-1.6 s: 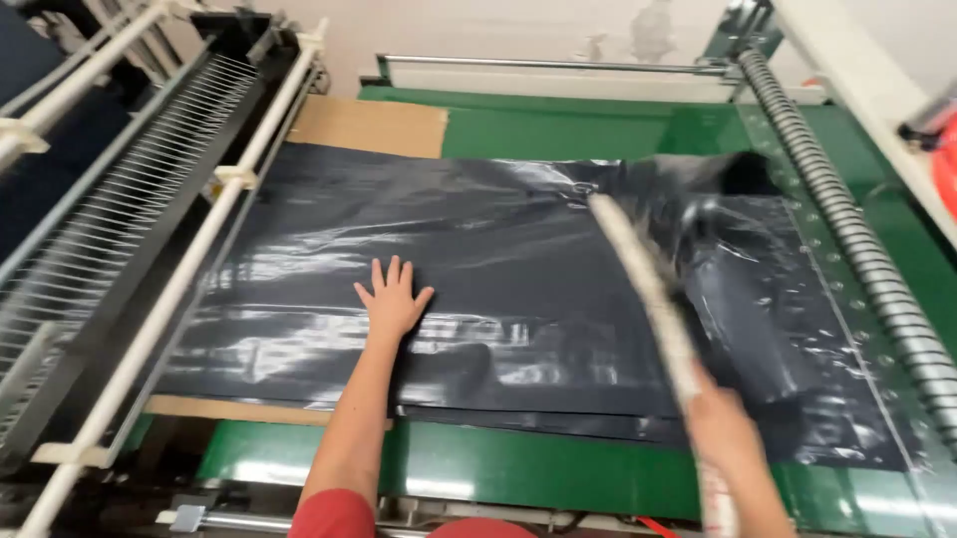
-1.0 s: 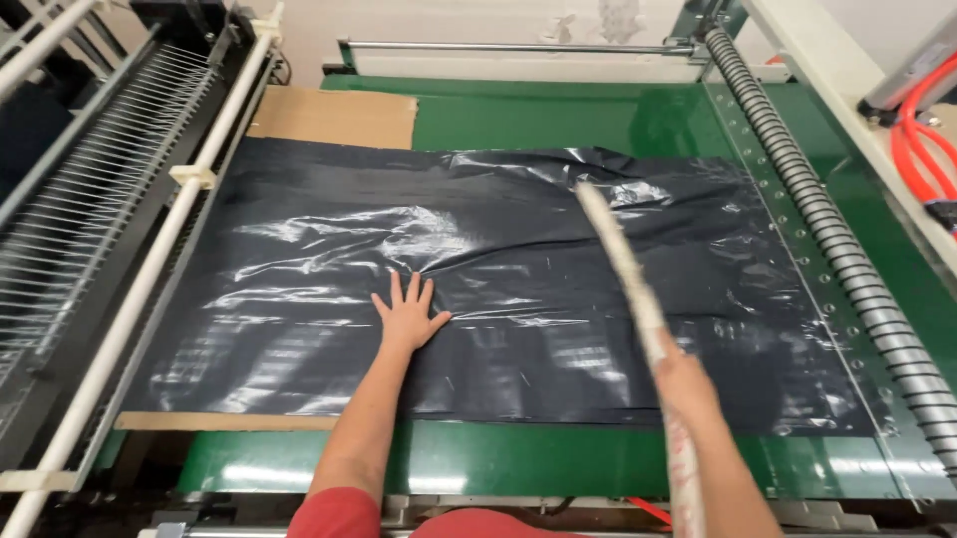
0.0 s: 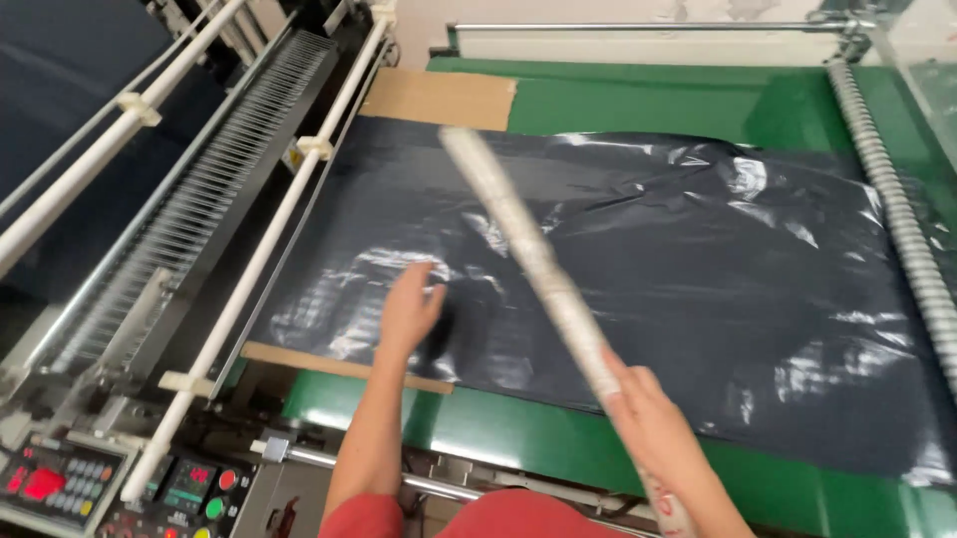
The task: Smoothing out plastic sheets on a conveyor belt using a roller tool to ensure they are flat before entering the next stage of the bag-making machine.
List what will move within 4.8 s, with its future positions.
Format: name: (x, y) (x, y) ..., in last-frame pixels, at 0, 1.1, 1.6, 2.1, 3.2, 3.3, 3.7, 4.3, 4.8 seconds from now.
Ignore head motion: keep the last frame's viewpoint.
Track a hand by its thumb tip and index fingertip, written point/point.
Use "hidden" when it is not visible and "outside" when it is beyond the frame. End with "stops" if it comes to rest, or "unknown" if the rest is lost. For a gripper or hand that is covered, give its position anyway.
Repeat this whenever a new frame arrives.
long white wrapped roller stick: (576, 326) (564, 321) (445, 337) (533, 327) (760, 353) (698, 323) (470, 337) (417, 343) (690, 359)
left hand: (440, 287)/(431, 265) (444, 278)/(448, 264) (379, 263)/(373, 248) (414, 268)/(403, 255) (521, 347)/(513, 327) (510, 333)/(503, 308) (396, 274)/(386, 253) (344, 272)/(348, 259) (438, 291)/(419, 267)
right hand: (614, 393)/(606, 350) (607, 388)/(597, 350) (495, 389)/(476, 356) (560, 369)/(543, 333) (772, 388)/(778, 350) (716, 380)/(718, 336) (529, 404)/(504, 362) (477, 407)/(446, 371) (686, 340)/(683, 306)

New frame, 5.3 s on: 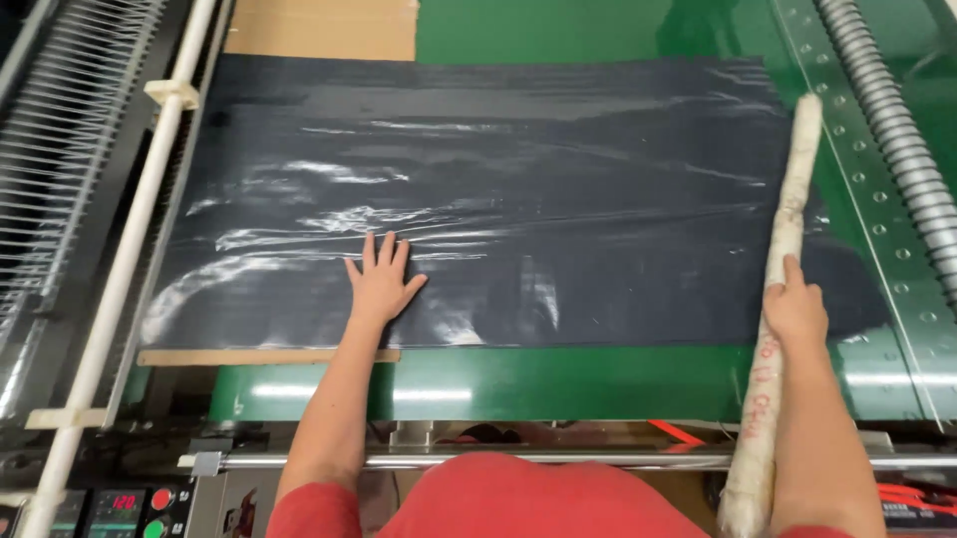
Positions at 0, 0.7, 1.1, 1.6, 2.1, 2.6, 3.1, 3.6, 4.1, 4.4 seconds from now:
long white wrapped roller stick: (778, 291) (353, 304) (611, 282) (775, 292) (527, 265) (425, 292) (773, 306) (769, 285) (479, 281) (456, 299)
left hand: (424, 275)/(404, 242) (264, 239)/(238, 229) (356, 250)/(328, 229) (407, 264)/(383, 236) (327, 238)/(309, 210) (304, 246)/(280, 219) (419, 268)/(397, 236) (424, 275)/(401, 240) (294, 244)/(265, 223) (322, 250)/(292, 230)
right hand: (782, 284)/(790, 255) (428, 352)/(390, 318) (614, 286)/(608, 254) (774, 287)/(784, 259) (565, 308)/(548, 265) (468, 331)/(441, 299) (785, 328)/(788, 292) (779, 280)/(789, 245) (525, 334)/(521, 310) (510, 338)/(486, 306)

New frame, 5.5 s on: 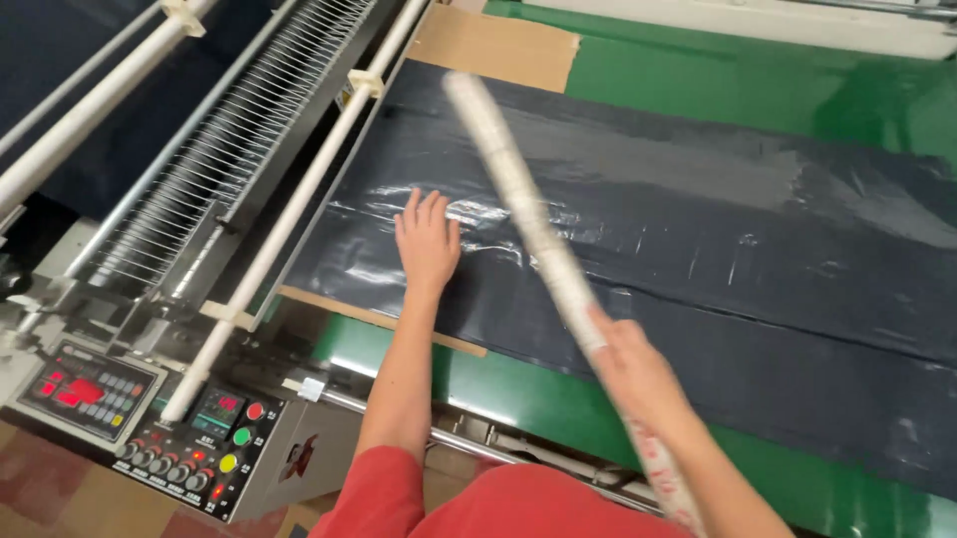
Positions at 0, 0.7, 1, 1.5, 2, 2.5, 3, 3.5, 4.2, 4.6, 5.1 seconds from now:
long white wrapped roller stick: (574, 299) (714, 335) (878, 409) (780, 314) (449, 333) (808, 372) (871, 374) (476, 306) (880, 441) (910, 417) (626, 294)
left hand: (454, 222)/(446, 201) (459, 237)/(440, 215) (507, 267)/(492, 233) (491, 243)/(477, 217) (407, 218)/(391, 198) (492, 256)/(475, 224) (518, 272)/(508, 239) (404, 222)/(386, 201) (502, 228)/(481, 201) (560, 230)/(541, 200) (464, 219)/(451, 194)
right hand: (602, 352)/(592, 310) (730, 374)/(734, 337) (891, 436)/(902, 404) (790, 379)/(797, 329) (521, 392)/(494, 356) (822, 397)/(828, 358) (874, 415)/(891, 379) (531, 369)/(503, 327) (900, 444)/(907, 407) (924, 437)/(929, 396) (659, 355)/(647, 315)

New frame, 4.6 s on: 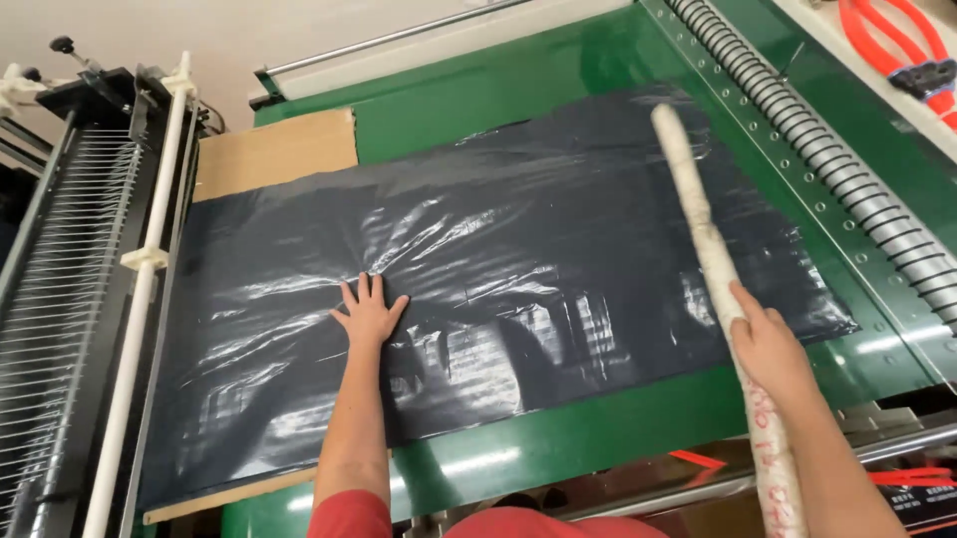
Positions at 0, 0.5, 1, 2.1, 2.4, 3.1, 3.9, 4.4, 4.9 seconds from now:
long white wrapped roller stick: (731, 306) (467, 337) (426, 385) (561, 323) (348, 438) (740, 312) (460, 350) (384, 417) (459, 361)
left hand: (405, 295)/(377, 276) (293, 347)/(267, 332) (282, 366)/(250, 356) (319, 355)/(291, 336) (246, 384)/(222, 371) (371, 323)/(343, 306) (288, 361)/(269, 340) (269, 375)/(250, 362) (347, 359)/(340, 342)
right hand: (745, 319)/(735, 280) (518, 376)/(495, 343) (475, 412)/(447, 380) (590, 352)/(575, 309) (427, 470)/(395, 437) (761, 352)/(758, 314) (509, 392)/(492, 354) (446, 447)/(418, 414) (494, 406)/(483, 361)

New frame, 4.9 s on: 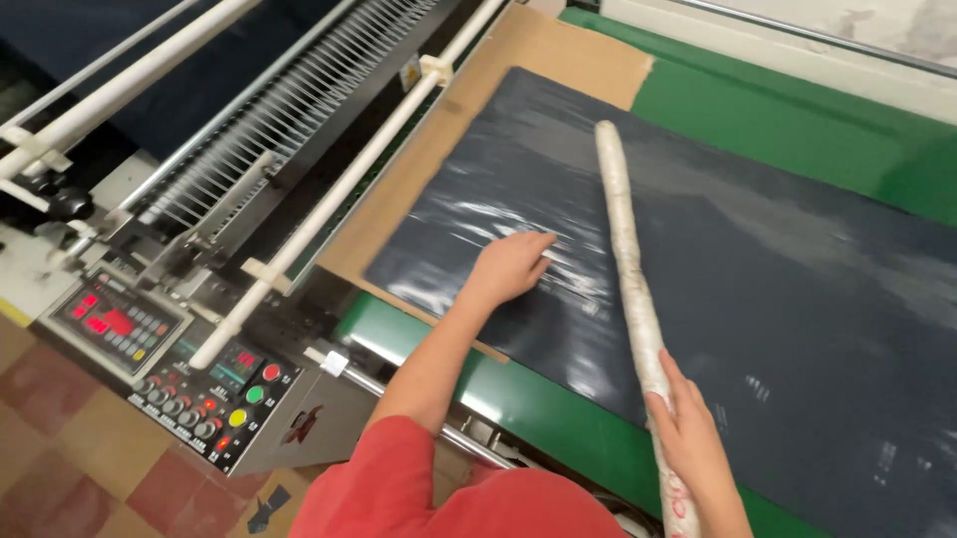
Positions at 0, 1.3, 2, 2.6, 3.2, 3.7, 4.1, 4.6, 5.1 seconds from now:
long white wrapped roller stick: (646, 336) (539, 309) (796, 430) (871, 478) (650, 319) (513, 299) (509, 292) (865, 448) (897, 488)
left hand: (546, 260)/(549, 243) (478, 209)/(479, 194) (518, 248)/(508, 223) (558, 297)/(550, 265) (511, 228)/(502, 205) (450, 199)/(450, 187) (448, 194)/(446, 191) (523, 254)/(514, 226) (546, 286)/(537, 252)
right hand: (654, 395)/(663, 353) (577, 376)/(564, 334) (805, 435)/(811, 401) (880, 488)/(891, 456) (664, 362)/(662, 315) (552, 360)/(530, 317) (546, 361)/(527, 316) (872, 497)/(887, 456) (912, 491)/(926, 464)

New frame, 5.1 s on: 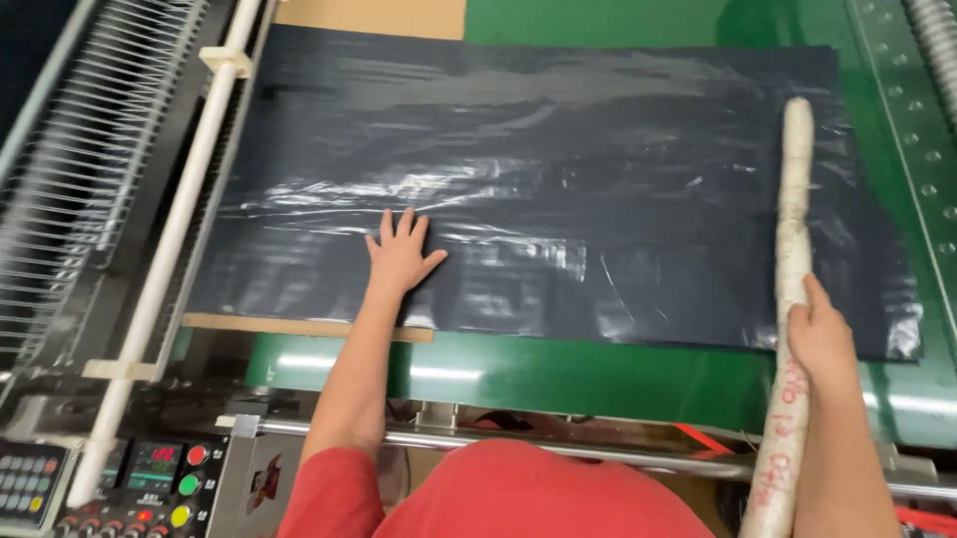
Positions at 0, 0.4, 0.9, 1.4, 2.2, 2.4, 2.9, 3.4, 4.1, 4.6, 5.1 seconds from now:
long white wrapped roller stick: (792, 306) (549, 263) (539, 285) (850, 359) (447, 282) (399, 300) (794, 315) (795, 308) (414, 301) (798, 299) (819, 285)
left hand: (444, 250)/(423, 219) (346, 216)/(330, 190) (352, 217)/(326, 199) (442, 249)/(420, 218) (322, 220)/(301, 193) (333, 216)/(310, 194) (418, 236)/(391, 207) (479, 299)/(452, 267) (304, 209)/(291, 215) (423, 245)/(398, 213) (435, 285)/(414, 247)
right hand: (803, 306)/(808, 277) (583, 305)/(566, 258) (570, 330)/(552, 289) (861, 373)/(871, 335) (501, 334)/(476, 292) (470, 349)/(437, 312) (811, 351)/(816, 315) (807, 333)/(811, 299) (492, 357)/(456, 317) (809, 313)/(814, 282) (827, 311)/(844, 278)

